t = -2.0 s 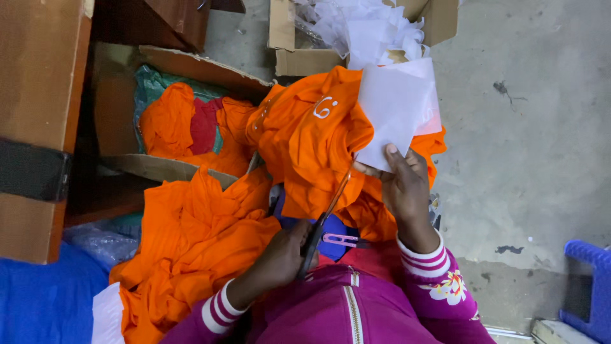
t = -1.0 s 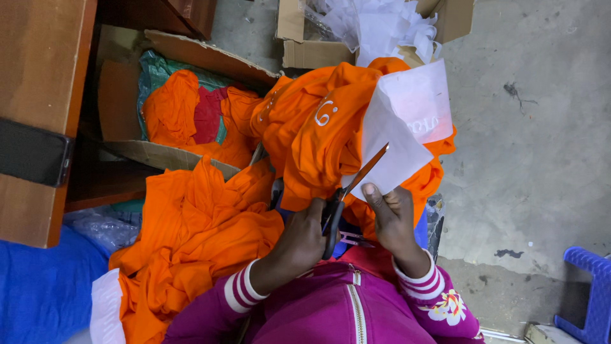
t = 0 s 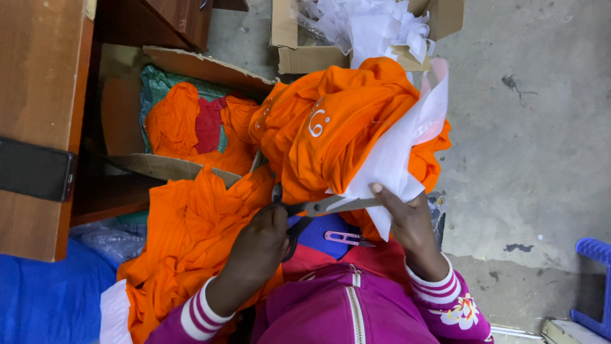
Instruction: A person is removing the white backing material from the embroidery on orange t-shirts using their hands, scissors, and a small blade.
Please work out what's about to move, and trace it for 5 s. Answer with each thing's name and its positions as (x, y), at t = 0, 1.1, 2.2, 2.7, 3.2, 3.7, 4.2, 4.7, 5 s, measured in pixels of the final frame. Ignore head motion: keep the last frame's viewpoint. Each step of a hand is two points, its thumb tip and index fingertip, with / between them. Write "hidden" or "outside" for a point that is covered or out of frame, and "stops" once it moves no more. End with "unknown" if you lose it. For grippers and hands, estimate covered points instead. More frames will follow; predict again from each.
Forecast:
black-handled scissors: (315, 207) (322, 220) (329, 209) (305, 245) (336, 167) (370, 246) (371, 144) (352, 146) (333, 136)
orange embroidered t-shirt: (348, 129) (341, 132) (352, 129) (351, 130) (351, 121) (342, 137) (341, 116) (346, 119) (355, 125)
large white backing sheet: (396, 158) (381, 178) (395, 178) (407, 177) (398, 178) (399, 161) (399, 173) stops
left hand: (282, 242)/(282, 229) (310, 272)/(303, 257) (300, 240)/(303, 226) (287, 268)/(278, 269) (325, 200)/(309, 175) (338, 231)/(342, 229) (364, 187)/(349, 169) (356, 181)/(343, 166) (344, 176)/(331, 161)
right hand: (377, 196)/(371, 189) (358, 233)/(363, 236) (380, 211)/(371, 204) (400, 197)/(396, 185) (371, 198)/(370, 192) (373, 168)/(374, 163) (352, 192)/(354, 189) (343, 197)/(352, 187) (347, 201)/(355, 189)

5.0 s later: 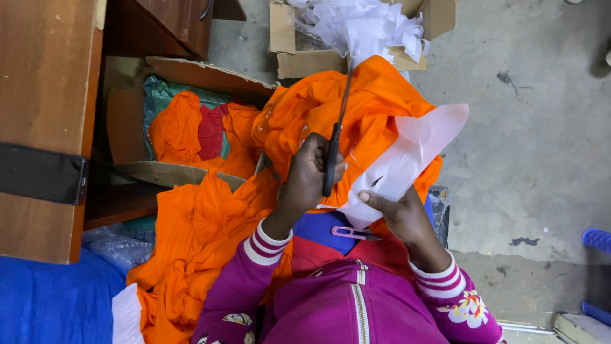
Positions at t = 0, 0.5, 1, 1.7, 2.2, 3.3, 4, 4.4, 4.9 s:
black-handled scissors: (337, 131) (327, 241) (307, 244) (326, 226) (331, 223) (341, 218) (335, 213) (343, 215) (346, 214)
orange embroidered t-shirt: (358, 119) (353, 125) (347, 126) (349, 128) (346, 127) (348, 127) (350, 128) (346, 128) (346, 132)
large white backing sheet: (401, 164) (402, 160) (402, 162) (405, 169) (409, 171) (408, 179) (403, 182) (402, 181) (401, 193)
left hand: (350, 170)/(336, 156) (306, 273)/(304, 269) (297, 284)/(291, 275) (317, 271)/(309, 262) (316, 269)/(309, 249) (325, 252)/(321, 228) (315, 246)/(312, 225) (327, 256)/(322, 243) (342, 259)/(337, 229)
right hand: (353, 193)/(361, 182) (364, 191)/(370, 156) (366, 194)/(372, 163) (364, 202)/(365, 181) (367, 211)/(366, 189) (355, 229)/(349, 213) (371, 211)/(373, 195) (370, 207)/(374, 178) (363, 227)/(369, 197)

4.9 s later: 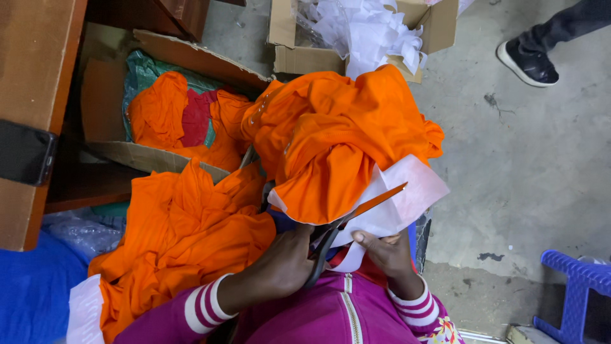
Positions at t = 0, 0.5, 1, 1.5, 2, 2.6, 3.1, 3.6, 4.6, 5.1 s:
black-handled scissors: (339, 223) (349, 206) (306, 119) (312, 124) (314, 121) (257, 134) (374, 37) (309, 150) (330, 139) (331, 144)
orange embroidered t-shirt: (348, 139) (347, 135) (360, 159) (365, 143) (365, 130) (352, 152) (386, 131) (362, 142) (383, 124) (382, 124)
large white backing sheet: (393, 205) (378, 216) (433, 180) (401, 28) (390, 8) stops
left hand: (332, 268)/(329, 236) (329, 256)/(321, 247) (314, 153)/(303, 146) (316, 156)/(309, 149) (320, 151)/(308, 147) (287, 160)/(277, 148) (355, 85)/(350, 63) (315, 176)/(311, 177) (348, 181)/(341, 155) (350, 190)/(348, 156)
right hand: (355, 237)/(364, 207) (350, 254)/(348, 244) (424, 188)/(429, 177) (434, 7)/(446, 9) (379, 41)/(380, 45) (389, 133)/(364, 131) (370, 181)/(366, 180) (424, 144)/(414, 143) (390, 162)/(369, 161) (379, 152)/(388, 150)

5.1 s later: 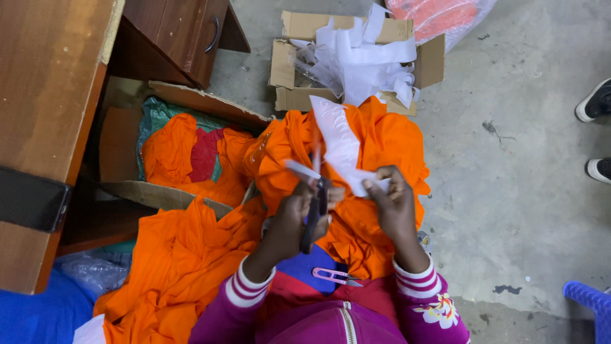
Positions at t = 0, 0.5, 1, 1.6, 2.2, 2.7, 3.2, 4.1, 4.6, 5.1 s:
black-handled scissors: (319, 183) (347, 225) (350, 222) (348, 218) (346, 251) (276, 118) (333, 79) (310, 253) (314, 254) (324, 230)
orange embroidered t-shirt: (368, 162) (358, 170) (351, 172) (349, 164) (349, 171) (346, 179) (364, 167) (349, 164) (351, 161) (347, 170)
narrow white backing strip: hidden hidden hidden hidden hidden hidden hidden (350, 155) (349, 156) (339, 166)
left hand: (338, 226)/(335, 194) (333, 269)/(328, 258) (339, 265)/(334, 250) (341, 258)/(332, 248) (336, 296)/(333, 287) (308, 155)/(292, 149) (326, 121)/(311, 112) (303, 303)/(297, 297) (313, 295)/(305, 287) (325, 274)/(318, 263)
right hand: (368, 188)/(377, 185) (410, 155)/(421, 168) (417, 160)/(429, 176) (383, 197)/(393, 215) (411, 193)/(415, 207) (358, 182)/(364, 184) (326, 203)/(331, 214) (354, 176)/(351, 185) (352, 179)/(346, 188) (341, 201)/(336, 211)

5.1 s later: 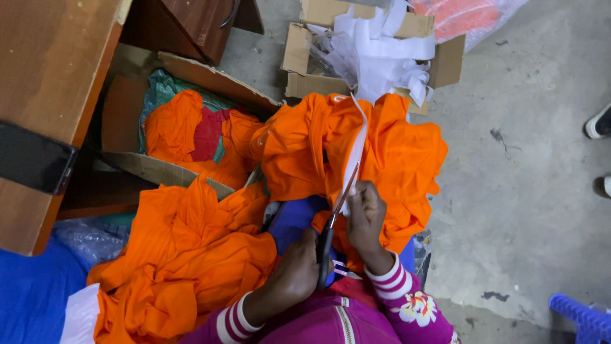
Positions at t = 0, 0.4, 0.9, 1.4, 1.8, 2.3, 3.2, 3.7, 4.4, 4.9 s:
black-handled scissors: (331, 221) (329, 205) (298, 169) (283, 70) (327, 134) (295, 122) (295, 126) (311, 149) (299, 197) (305, 182)
orange embroidered t-shirt: (363, 162) (362, 161) (363, 164) (367, 159) (370, 178) (367, 172) (367, 152) (372, 146) stops
narrow white backing strip: (355, 158) (337, 184) (331, 183) (330, 180) (435, 55) hidden hidden hidden hidden hidden
left hand: (328, 265)/(321, 254) (331, 249)/(325, 244) (314, 214)/(308, 203) (313, 118)/(296, 107) (333, 169)/(322, 159) (318, 160)/(306, 151) (322, 179)/(310, 181) (315, 195)/(310, 184) (293, 235)/(278, 225) (288, 214)/(283, 204)
right hand: (354, 193)/(348, 203) (342, 207)/(334, 213) (342, 211)/(335, 218) (348, 209)/(342, 206) (424, 76)/(423, 76) (400, 69)/(391, 66) (326, 175)/(329, 167) (341, 161)/(341, 161) (351, 155)/(345, 157) (343, 161)/(338, 165)

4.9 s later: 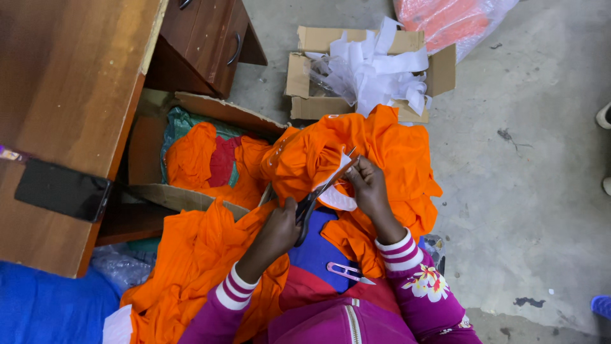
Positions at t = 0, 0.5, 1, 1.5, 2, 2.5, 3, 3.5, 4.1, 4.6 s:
black-handled scissors: (313, 196) (317, 192) (314, 183) (106, 96) (89, 99) stops
orange embroidered t-shirt: (368, 155) (366, 156) (354, 159) (352, 154) (357, 163) (353, 145) (327, 138) (366, 163) (351, 171) (350, 175)
small white backing scrap: hidden hidden (334, 177) (346, 168) (388, 205) (411, 75) hidden hidden hidden hidden
crumpled orange t-shirt with white backing: (196, 266) (196, 266) (196, 266) (196, 266) (196, 266) (196, 266) (196, 266) (196, 266) (216, 282) (218, 284)
left hand: (300, 227)/(295, 217) (308, 224)/(300, 217) (316, 212)/(304, 208) (138, 129)/(111, 131) (240, 147)/(230, 126) (290, 148)/(288, 146) (264, 147)/(277, 146) (214, 261)/(196, 232) (200, 282)/(172, 255) (215, 261)/(202, 239)
right hand: (345, 172)/(341, 176) (340, 176)/(336, 179) (336, 178)/(330, 177) (354, 171)/(347, 173) (393, 204)/(391, 205) (422, 74)/(418, 72) (334, 200)/(324, 151) (373, 175)/(372, 156) (361, 190)/(358, 191) (357, 187)/(350, 165)

